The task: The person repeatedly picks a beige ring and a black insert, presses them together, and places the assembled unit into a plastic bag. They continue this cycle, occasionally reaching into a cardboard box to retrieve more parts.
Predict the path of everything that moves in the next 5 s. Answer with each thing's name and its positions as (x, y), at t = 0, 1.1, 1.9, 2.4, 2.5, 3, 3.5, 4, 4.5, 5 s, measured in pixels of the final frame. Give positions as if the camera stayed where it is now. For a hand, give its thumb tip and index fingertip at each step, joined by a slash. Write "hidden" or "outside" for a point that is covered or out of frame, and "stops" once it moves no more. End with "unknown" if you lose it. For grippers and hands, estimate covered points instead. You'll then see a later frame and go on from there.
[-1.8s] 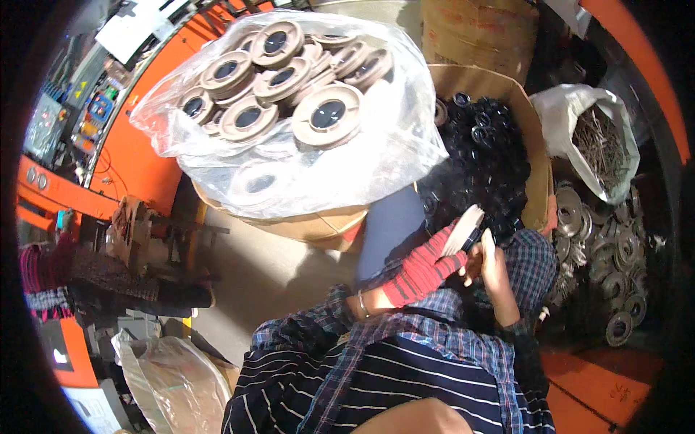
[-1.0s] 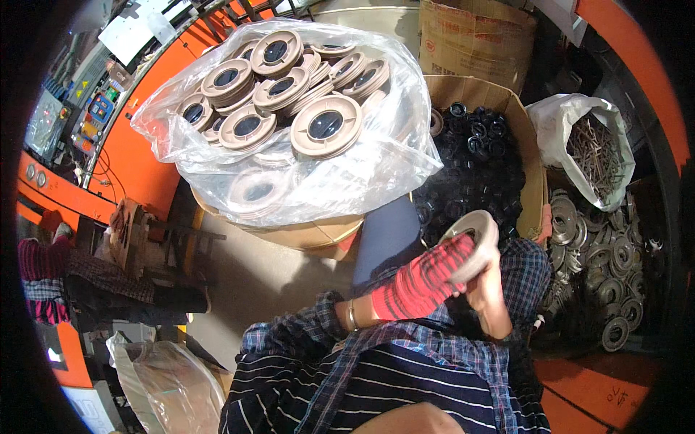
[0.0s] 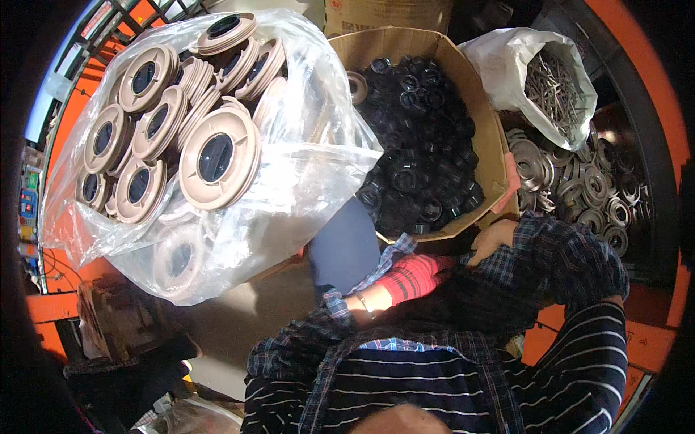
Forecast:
beige plastic ring: (354, 87) (354, 87) (389, 126) (474, 166) (472, 155) (385, 225) (394, 250) (406, 259) (426, 251) (427, 261)
black round insert: hidden hidden hidden hidden hidden hidden (414, 261) (422, 263) (436, 255) (424, 251)
left hand: (443, 276)/(446, 263) (416, 186)/(413, 172) (394, 165)/(411, 172) (393, 162)/(393, 155) (396, 161)/(410, 174) (374, 232)/(373, 214) (393, 239)/(385, 212) (399, 268)/(399, 240) (426, 275)/(417, 236) (417, 288)/(426, 257)
right hand: (468, 267)/(477, 247) (397, 110)/(403, 118) (398, 121)/(398, 113) (481, 159)/(487, 146) (475, 152)/(487, 142) (433, 207)/(436, 201) (420, 239)/(423, 229) (414, 272)/(430, 227) (432, 225)/(415, 239) (444, 219)/(401, 241)

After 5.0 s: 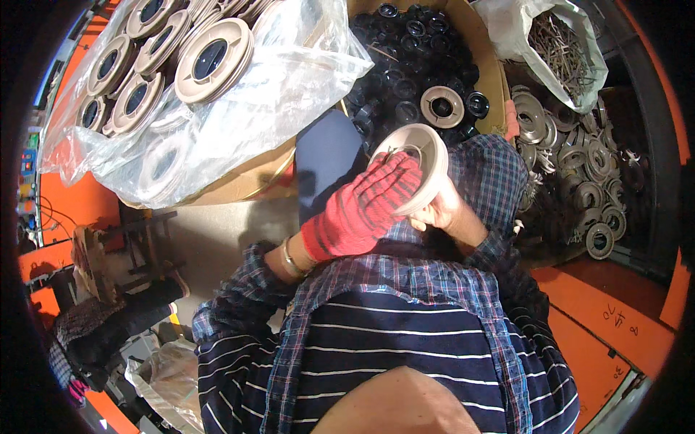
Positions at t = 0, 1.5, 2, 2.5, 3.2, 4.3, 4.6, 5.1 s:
beige plastic ring: (410, 168) (129, 87) stops
black round insert: (408, 159) (126, 87) stops
beige plastic ring: (442, 107) (369, 144) (365, 146) (384, 160) (402, 142) (421, 123) (364, 14) (188, 17)
black round insert: hidden hidden (420, 122) (401, 159) hidden (416, 122) (351, 15) (191, 8)
large clear plastic bag: (204, 87) (204, 87) (204, 87) (204, 87) (204, 87) (204, 87) (204, 87) (191, 80)
left hand: (401, 205)/(410, 167) (369, 148)/(367, 126) (351, 152)/(356, 129) (382, 172)/(383, 147) (406, 182)/(397, 142) (268, 124)/(256, 93) (192, 106)/(180, 74) (154, 152)/(148, 140)
right hand: (435, 144)/(389, 161) (427, 147)/(420, 137) (429, 116)/(423, 107) (389, 181)/(402, 135) (413, 139)/(398, 142) (467, 111)/(411, 125) outside/(369, 1) outside

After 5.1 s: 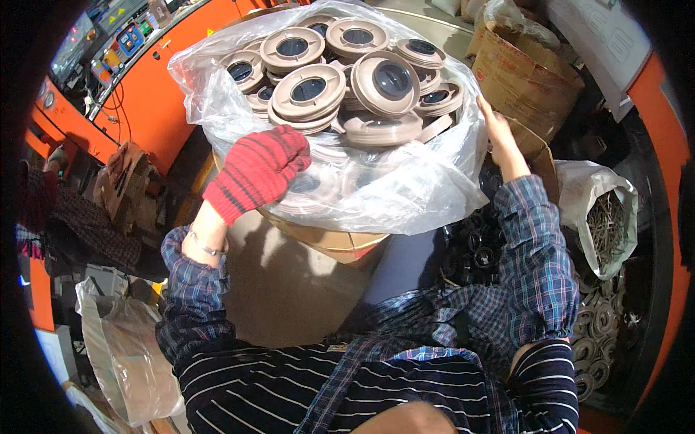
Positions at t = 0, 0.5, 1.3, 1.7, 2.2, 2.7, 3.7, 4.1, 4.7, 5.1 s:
large clear plastic bag: (335, 119) (356, 114) (354, 117) (350, 121) (325, 121) (353, 126) (376, 129) stops
bunch of beige rings: hidden hidden hidden hidden hidden hidden hidden (582, 347) (524, 363) (569, 355)
left hand: (301, 165)/(300, 150) (350, 152)/(336, 139) (347, 144)/(337, 135) (265, 180)/(260, 164) (213, 196)/(211, 185) (351, 113)/(344, 81) (409, 260)/(431, 235) (411, 268)/(426, 263) (428, 250)/(432, 242) (430, 249)/(434, 240)
right hand: (478, 96)/(479, 105) (518, 67)/(512, 69) (503, 67)/(495, 68) (509, 64)/(502, 67) (495, 98)/(489, 104) (487, 117)/(478, 122) (557, 336)/(554, 335) (577, 353)/(596, 352) (527, 371)/(543, 362) (570, 355)/(577, 360)

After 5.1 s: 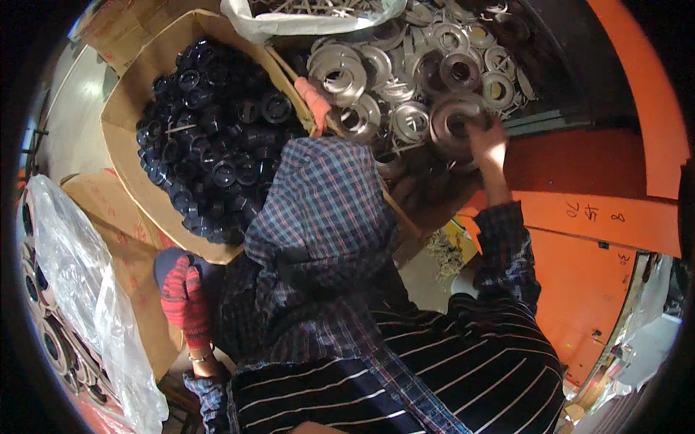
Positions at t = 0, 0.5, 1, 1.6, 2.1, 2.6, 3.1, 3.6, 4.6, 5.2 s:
bunch of beige rings: (458, 123) (210, 161) stops
bunch of beige rings: hidden (461, 130) (459, 128) (454, 106) (148, 132) stops
bunch of beige rings: hidden hidden hidden hidden (403, 119) (357, 77) (397, 99) (225, 135) (187, 184) (187, 184)
thin beige plastic sprue: (180, 128) (180, 128) (180, 128) (180, 128) (180, 128) (180, 128) (180, 128) (180, 128) (180, 128) (162, 105)
right hand: (462, 117)/(478, 109) (460, 126)/(464, 94) (457, 120)/(477, 102) (456, 107)/(470, 92) (410, 124)/(423, 115) (361, 75)/(369, 59) (412, 99)/(427, 77) (268, 109)/(259, 77) (172, 102)/(170, 89) (174, 115)/(176, 113)

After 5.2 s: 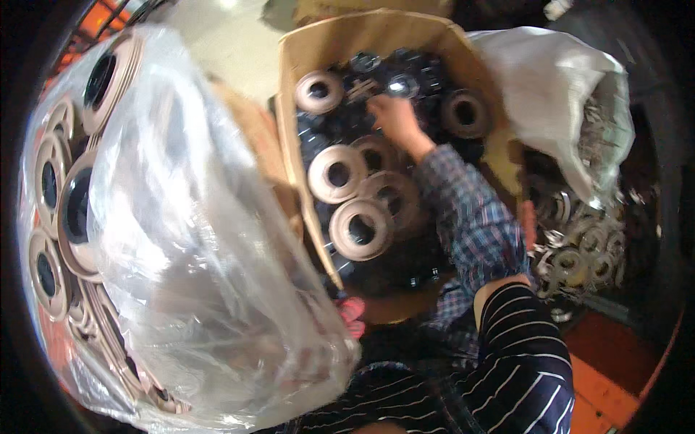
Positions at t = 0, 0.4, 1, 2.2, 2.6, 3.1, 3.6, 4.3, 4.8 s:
thin beige plastic sprue: (366, 90) (655, 137) hidden hidden hidden hidden hidden hidden hidden
bunch of beige rings: hidden hidden (527, 187) (514, 203) (381, 144) stops
bunch of beige rings: hidden hidden hidden hidden (501, 244) (561, 262) (383, 103) stops
bunch of beige rings: hidden hidden hidden hidden hidden hidden hidden (564, 228) (577, 287)
left hand: (329, 308)/(325, 304) (344, 313)/(347, 308) (338, 292)/(335, 279) (336, 287)/(337, 274) (336, 285)/(335, 271) (336, 286)/(336, 273) (332, 290)/(329, 274) (334, 289)/(332, 274) (334, 286)/(334, 271)
right hand: (370, 110)/(369, 108) (656, 137)/(650, 127) (530, 192)/(544, 192) (587, 241)/(592, 209) (509, 294)/(516, 270) (589, 271)/(587, 262) (561, 206)/(588, 207) (560, 246)/(577, 231) (590, 305)/(588, 290)

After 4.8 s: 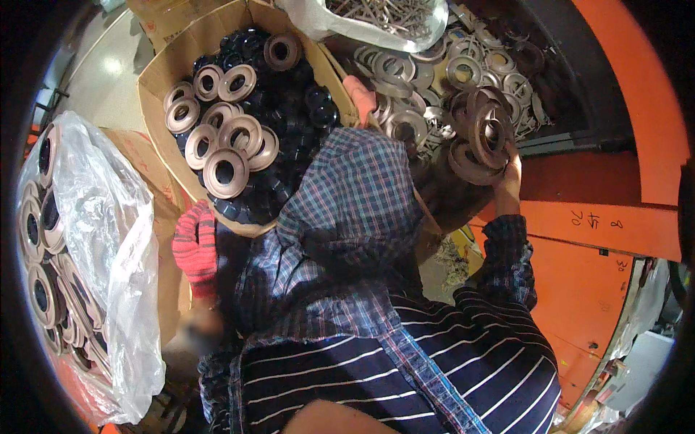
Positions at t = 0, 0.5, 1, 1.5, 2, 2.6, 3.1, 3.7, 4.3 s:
bunch of beige rings: (481, 132) (327, 74) (258, 113) stops
bunch of beige rings: hidden hidden (449, 161) (476, 176) (360, 105) (286, 153) stops
bunch of beige rings: hidden hidden hidden hidden hidden (453, 198) (359, 63) (189, 113) (189, 113)
bunch of beige rings: hidden hidden hidden hidden hidden hidden hidden (456, 127) (482, 152)
right hand: (507, 142)/(499, 132) (394, 69)/(378, 56) (448, 156)/(462, 137) (482, 167)/(495, 153) (451, 112)/(457, 89) (465, 200)/(464, 192) (494, 78)/(488, 60) (456, 129)/(465, 115) (484, 142)/(490, 138)

